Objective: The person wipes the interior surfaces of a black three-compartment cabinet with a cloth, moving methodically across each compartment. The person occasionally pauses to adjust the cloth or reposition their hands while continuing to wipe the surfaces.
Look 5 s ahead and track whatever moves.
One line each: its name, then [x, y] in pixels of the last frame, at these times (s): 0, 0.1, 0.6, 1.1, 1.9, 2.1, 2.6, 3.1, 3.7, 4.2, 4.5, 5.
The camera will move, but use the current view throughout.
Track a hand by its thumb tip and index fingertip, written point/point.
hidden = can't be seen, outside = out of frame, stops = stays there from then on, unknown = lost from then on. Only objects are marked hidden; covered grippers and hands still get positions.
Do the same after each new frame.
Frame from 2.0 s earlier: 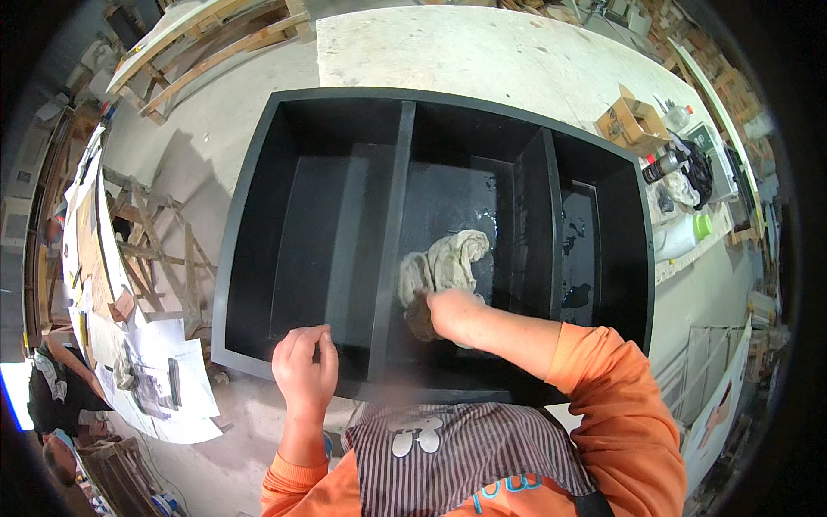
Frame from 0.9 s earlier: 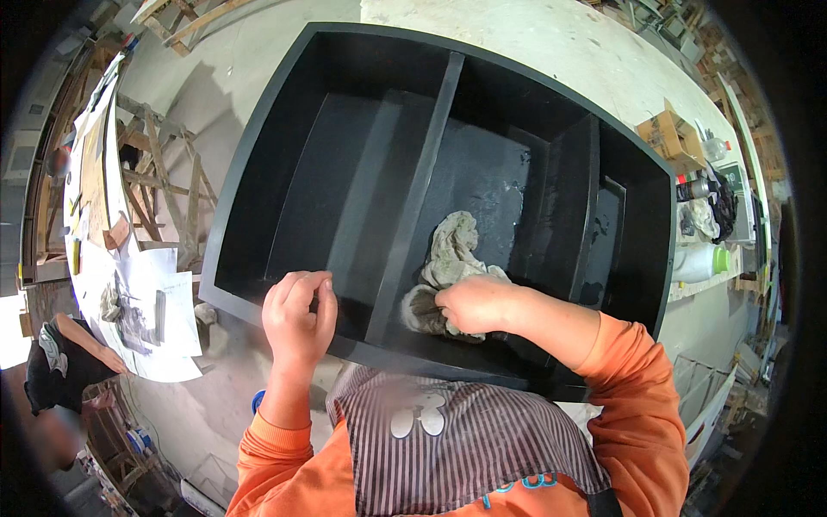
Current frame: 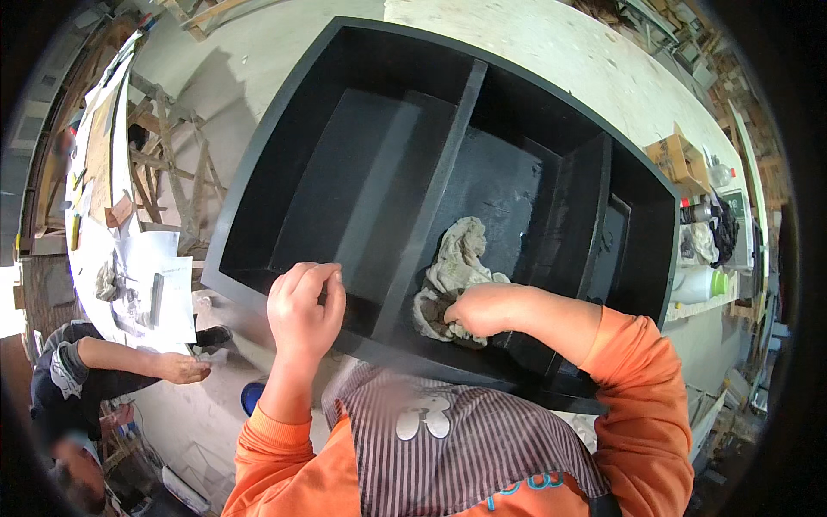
dirty off-white cloth: [455, 277] [457, 277] [457, 276] [457, 268] [453, 277] [455, 274] [474, 289] [497, 261] [482, 289] [444, 280] [443, 273] [445, 268]
left hand: [332, 276]/[333, 272] [332, 276]/[333, 272] [333, 278]/[334, 274] [332, 277]/[333, 273] [332, 276]/[333, 272] [331, 277]/[331, 273] [331, 278]/[332, 272] [496, 314]/[510, 275] [473, 297]/[466, 290] [423, 298]/[415, 297] [427, 306]/[421, 303] [437, 320]/[432, 316]
right hand: [460, 324]/[448, 322] [451, 317]/[430, 314] [455, 331]/[444, 328] [440, 315]/[437, 313] [456, 301]/[443, 297] [438, 328]/[427, 319] [507, 340]/[503, 341] [510, 327]/[498, 317] [603, 378]/[603, 370] [575, 373]/[577, 368] stops

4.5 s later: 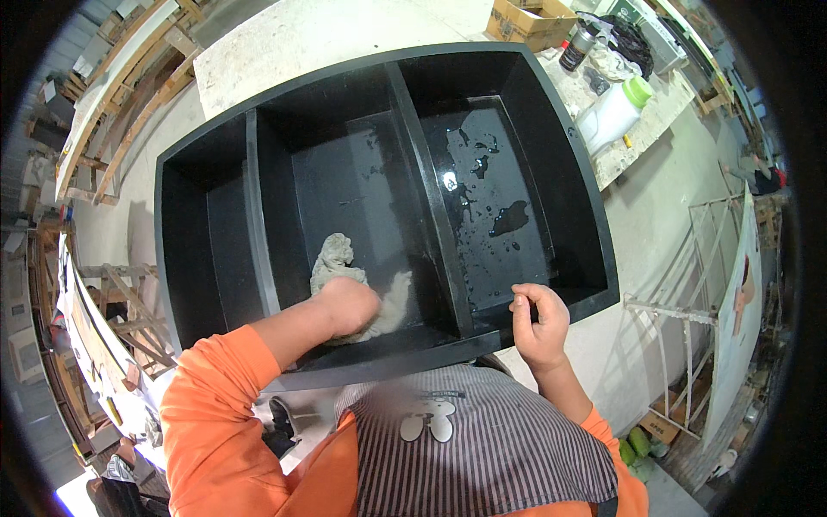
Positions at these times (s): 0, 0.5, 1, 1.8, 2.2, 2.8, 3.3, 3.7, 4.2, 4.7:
dirty off-white cloth: [353, 280] [351, 276] [346, 278] [381, 308] [381, 308] [361, 284] [344, 283] [358, 292] [358, 292] [357, 285]
thin metal scraper blade: hidden hidden hidden [369, 276] [386, 269] [402, 288] [412, 299] [311, 321] [387, 320] hidden
left hand: [357, 315]/[355, 315] [375, 321]/[372, 319] [406, 301]/[401, 294] [365, 267]/[386, 270] [381, 284]/[398, 282] [373, 318]/[365, 314] [406, 315]/[399, 305] [330, 355]/[319, 348] [373, 330]/[364, 325] [384, 325]/[387, 321]

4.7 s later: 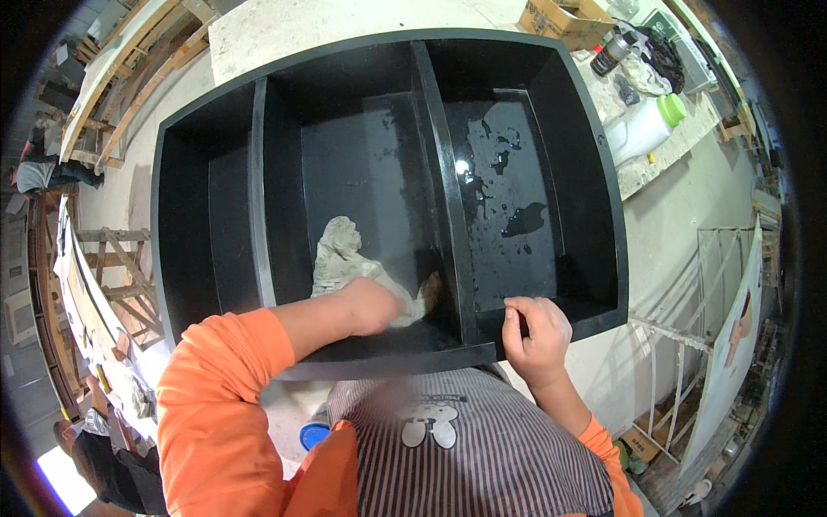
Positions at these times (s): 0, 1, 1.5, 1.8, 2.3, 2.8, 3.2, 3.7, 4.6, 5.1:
dirty off-white cloth: [358, 271] [352, 256] [373, 279] [362, 261] [362, 261] [362, 261] [362, 261] [364, 265] [367, 262] [356, 262]
thin metal scraper blade: hidden hidden hidden [422, 315] [421, 294] [269, 433] hidden hidden hidden hidden
left hand: [382, 316]/[386, 311] [391, 302]/[385, 286] [375, 255]/[370, 246] [412, 322]/[416, 309] [407, 301]/[403, 293] [274, 441]/[264, 427] [385, 283]/[377, 277] [377, 315]/[385, 310] [412, 318]/[407, 319] [361, 210]/[358, 207]

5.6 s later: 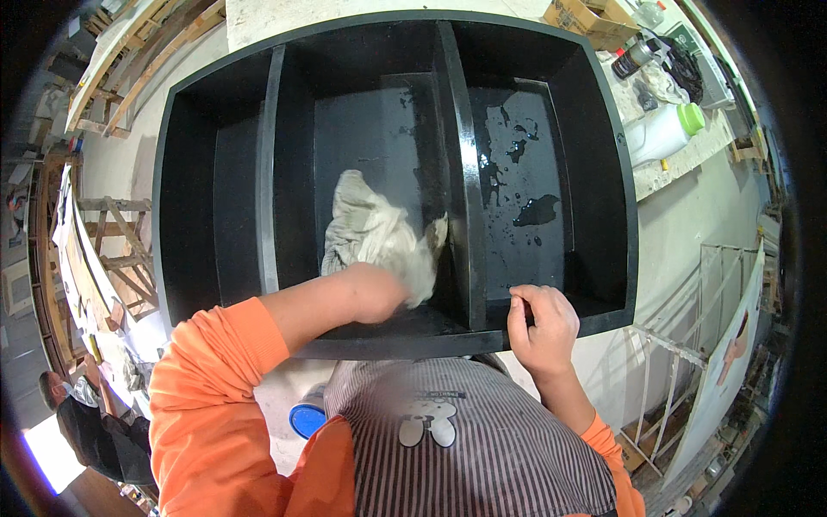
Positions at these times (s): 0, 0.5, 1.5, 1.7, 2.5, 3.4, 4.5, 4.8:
dirty off-white cloth: [375, 240] [371, 229] [377, 243] [378, 243] [386, 232] [383, 241] [399, 255] [381, 230]
left hand: [385, 300]/[388, 297] [410, 261]/[415, 254] [416, 294]/[412, 296] [422, 294]/[419, 296] [382, 187]/[370, 182] [409, 289]/[410, 282] [412, 211]/[411, 212] [436, 249]/[424, 248]

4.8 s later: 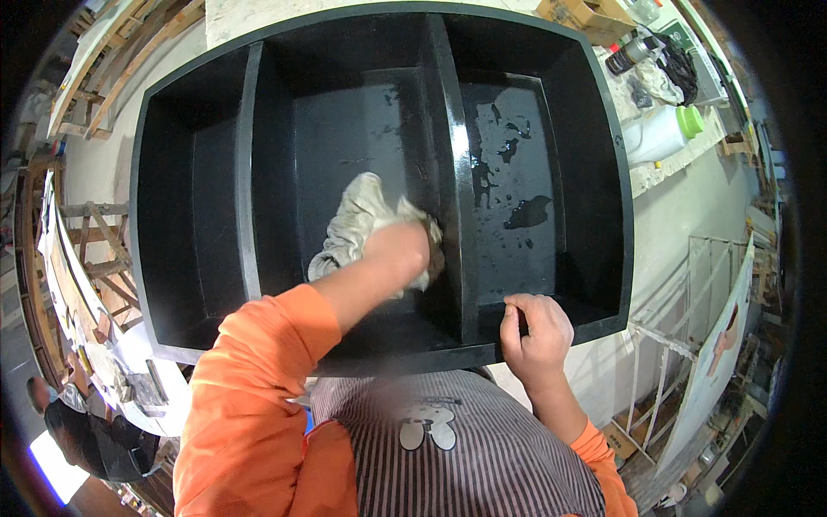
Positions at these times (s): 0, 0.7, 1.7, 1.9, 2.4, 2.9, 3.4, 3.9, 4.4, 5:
dirty off-white cloth: [367, 231] [386, 256] [355, 233] [358, 209] [356, 218] stops
left hand: [424, 251]/[412, 250] [408, 220]/[406, 216] [354, 211]/[350, 206] [366, 229]/[367, 216] [394, 290]/[390, 289] [400, 290]/[396, 290] [406, 287]/[398, 283] [410, 272]/[409, 271] [413, 274]/[414, 272] [412, 267]/[410, 266]

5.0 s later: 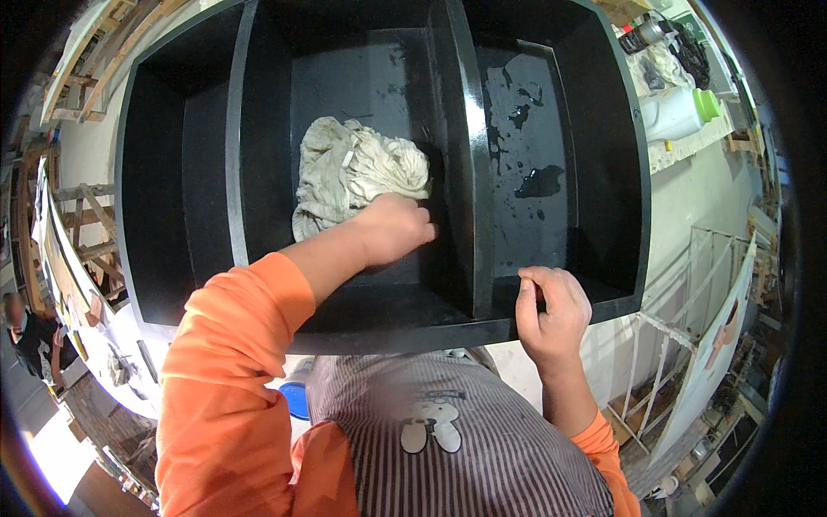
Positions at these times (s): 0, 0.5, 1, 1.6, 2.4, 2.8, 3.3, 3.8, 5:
thin metal scraper blade: hidden hidden hidden [370, 284] hidden hidden hidden hidden [412, 237]
left hand: [415, 236]/[413, 235] [417, 236]/[415, 234] [416, 261]/[410, 259] [358, 289]/[350, 287] [416, 282]/[409, 284] [421, 267]/[409, 266] [411, 257]/[410, 254] [410, 270]/[407, 268] [395, 239]/[388, 235]

